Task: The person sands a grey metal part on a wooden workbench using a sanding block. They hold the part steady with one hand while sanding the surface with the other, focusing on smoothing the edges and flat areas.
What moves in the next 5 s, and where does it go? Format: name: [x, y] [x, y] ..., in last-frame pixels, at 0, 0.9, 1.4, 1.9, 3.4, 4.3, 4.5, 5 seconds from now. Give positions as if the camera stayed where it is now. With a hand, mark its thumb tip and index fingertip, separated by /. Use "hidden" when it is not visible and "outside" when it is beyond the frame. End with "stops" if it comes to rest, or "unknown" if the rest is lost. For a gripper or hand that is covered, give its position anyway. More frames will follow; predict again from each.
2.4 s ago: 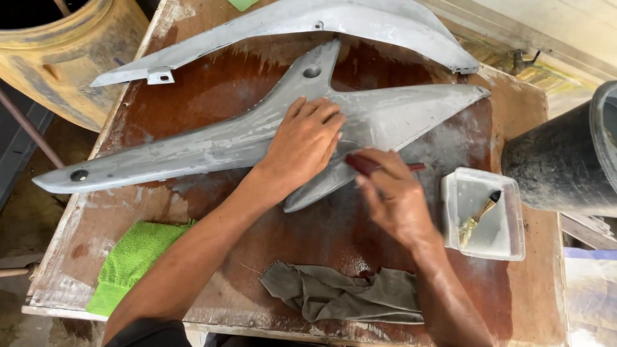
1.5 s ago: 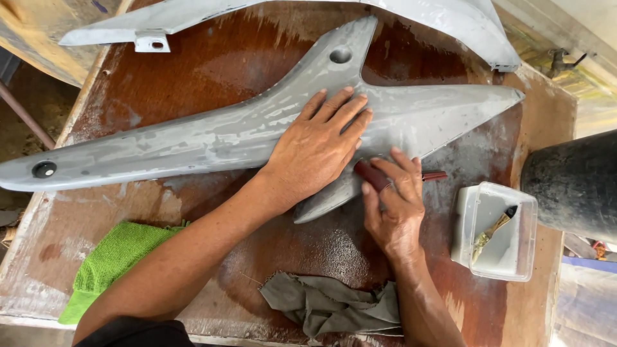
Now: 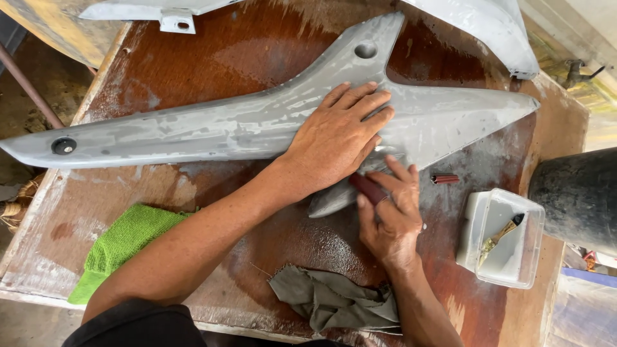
dark red sandpaper roll: [367, 188] [348, 203] [325, 226] [344, 211] [353, 201] [377, 187] [363, 195] [388, 182]
grey fairing panel with pointed fins: [297, 122] [295, 123] [296, 122] [298, 123] [310, 124] [306, 126] [305, 126] [300, 125]
left hand: [373, 138]/[388, 111] [371, 138]/[386, 112] [371, 136]/[384, 115] [374, 140]/[385, 117] [381, 147]/[392, 123] [378, 147]/[394, 122] stops
right hand: [359, 192]/[358, 178] [337, 212]/[335, 194] [319, 232]/[315, 223] [336, 214]/[334, 202] [349, 212]/[344, 212] [371, 196]/[369, 177] [358, 204]/[353, 189] [387, 184]/[382, 170]

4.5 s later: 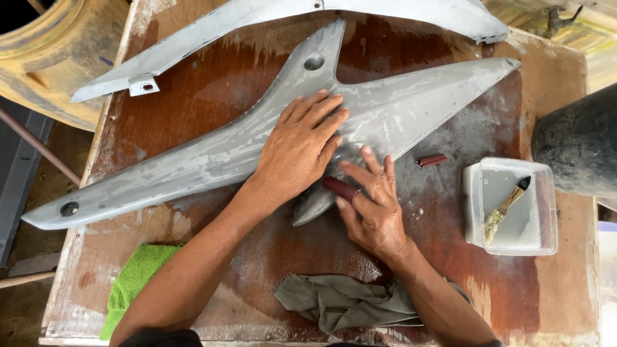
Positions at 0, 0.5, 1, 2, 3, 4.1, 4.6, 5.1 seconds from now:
dark red sandpaper roll: [340, 188] [362, 169] [364, 164] [359, 162] [370, 157] [372, 161] [371, 161] [337, 182]
right hand: [337, 198]/[331, 184] [359, 172]/[354, 160] [361, 166]/[355, 156] [356, 165]/[349, 154] [369, 162]/[358, 148] [368, 165]/[359, 151] [366, 167]/[360, 155] [335, 187]/[329, 176]

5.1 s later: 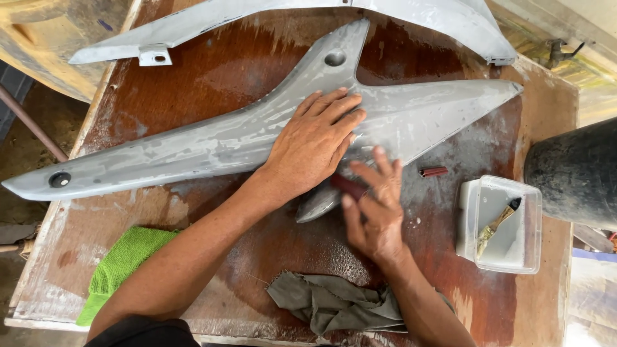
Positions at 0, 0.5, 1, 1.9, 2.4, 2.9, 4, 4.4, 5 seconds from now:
dark red sandpaper roll: [348, 186] [342, 193] [352, 184] [355, 188] [340, 201] [343, 198] [349, 197] [357, 189] [317, 215]
right hand: [346, 190]/[339, 178] [339, 198]/[334, 187] [347, 190]/[341, 177] [348, 195]/[344, 179] [333, 207]/[326, 192] [337, 205]/[332, 190] [342, 203]/[339, 187] [349, 197]/[346, 180] [311, 222]/[304, 207]

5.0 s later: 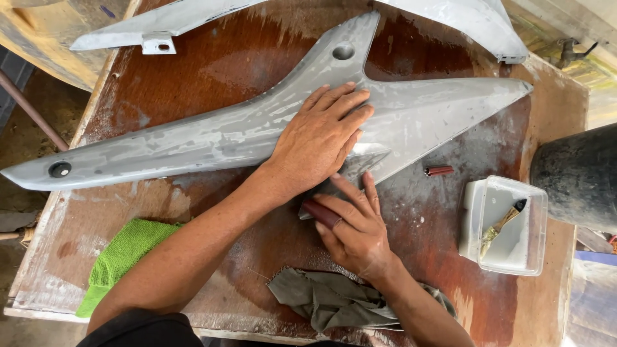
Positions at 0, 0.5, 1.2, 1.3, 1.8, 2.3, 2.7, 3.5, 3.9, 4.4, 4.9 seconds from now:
dark red sandpaper roll: [321, 213] [343, 198] [380, 169] [359, 179] [412, 163] [406, 172] [384, 177] [387, 173] [394, 171] [402, 171] [381, 183]
left hand: [356, 133]/[367, 111] [357, 133]/[368, 110] [356, 132]/[370, 109] [356, 133]/[371, 109] [359, 174]/[380, 115] [348, 195]/[385, 124] [349, 169]/[383, 124] [351, 156]/[381, 125] stops
right hand: [315, 220]/[308, 204] [336, 205]/[334, 188] [371, 173]/[370, 159] [351, 185]/[351, 171] [403, 168]/[400, 157] [396, 175]/[394, 164] [378, 182]/[373, 168] [381, 177]/[377, 165] [388, 177]/[381, 164] [396, 177]/[389, 162] [373, 187]/[365, 172]

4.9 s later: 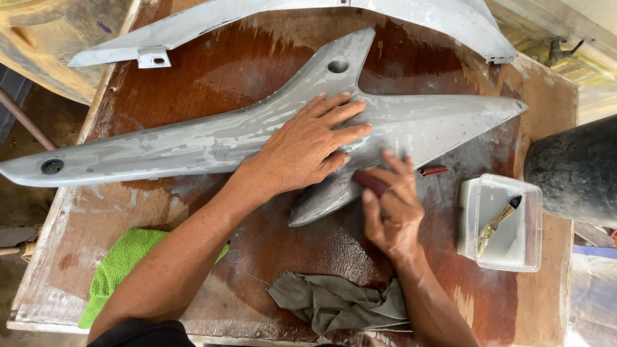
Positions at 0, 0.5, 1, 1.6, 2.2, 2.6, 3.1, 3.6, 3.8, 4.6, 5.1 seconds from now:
dark red sandpaper roll: [370, 182] [349, 198] [357, 191] [358, 181] [318, 212] [314, 221] [304, 229] [306, 227] [312, 225] [311, 220] [309, 225]
left hand: [343, 158]/[369, 128] [342, 157]/[368, 127] [342, 156]/[368, 125] [342, 151]/[362, 125] stops
right hand: [362, 187]/[355, 173] [342, 203]/[338, 192] [350, 194]/[346, 181] [350, 189]/[350, 175] [313, 218]/[308, 203] [307, 229]/[303, 213] [305, 231]/[294, 226] [305, 232]/[294, 224] [311, 230]/[298, 222] [308, 226]/[298, 220] [305, 230]/[297, 224]

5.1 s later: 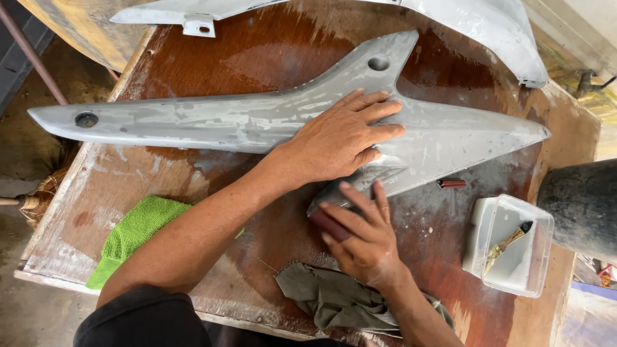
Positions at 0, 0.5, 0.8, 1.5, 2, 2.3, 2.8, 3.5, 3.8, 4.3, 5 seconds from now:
dark red sandpaper roll: [330, 225] [336, 225] [328, 231] [375, 199] [390, 191] [353, 214] [384, 197] [388, 195] [428, 183] [416, 181] [406, 178]
grey fairing panel with pointed fins: [302, 118] [304, 118] [304, 118] [303, 119] [302, 122] [307, 123] [332, 123] [336, 120] stops
left hand: [370, 153]/[398, 133] [372, 155]/[399, 134] [373, 156]/[399, 133] [374, 156]/[397, 132] [374, 155]/[397, 133] [376, 157]/[400, 137] [387, 162]/[413, 141] stops
right hand: [324, 229]/[319, 221] [332, 227]/[326, 219] [326, 232]/[321, 223] [369, 201]/[365, 204] [384, 197]/[380, 189] [346, 215]/[346, 213] [376, 201]/[378, 200] [382, 202]/[383, 201] [421, 188]/[421, 178] [413, 186]/[409, 182] [405, 186]/[401, 180]

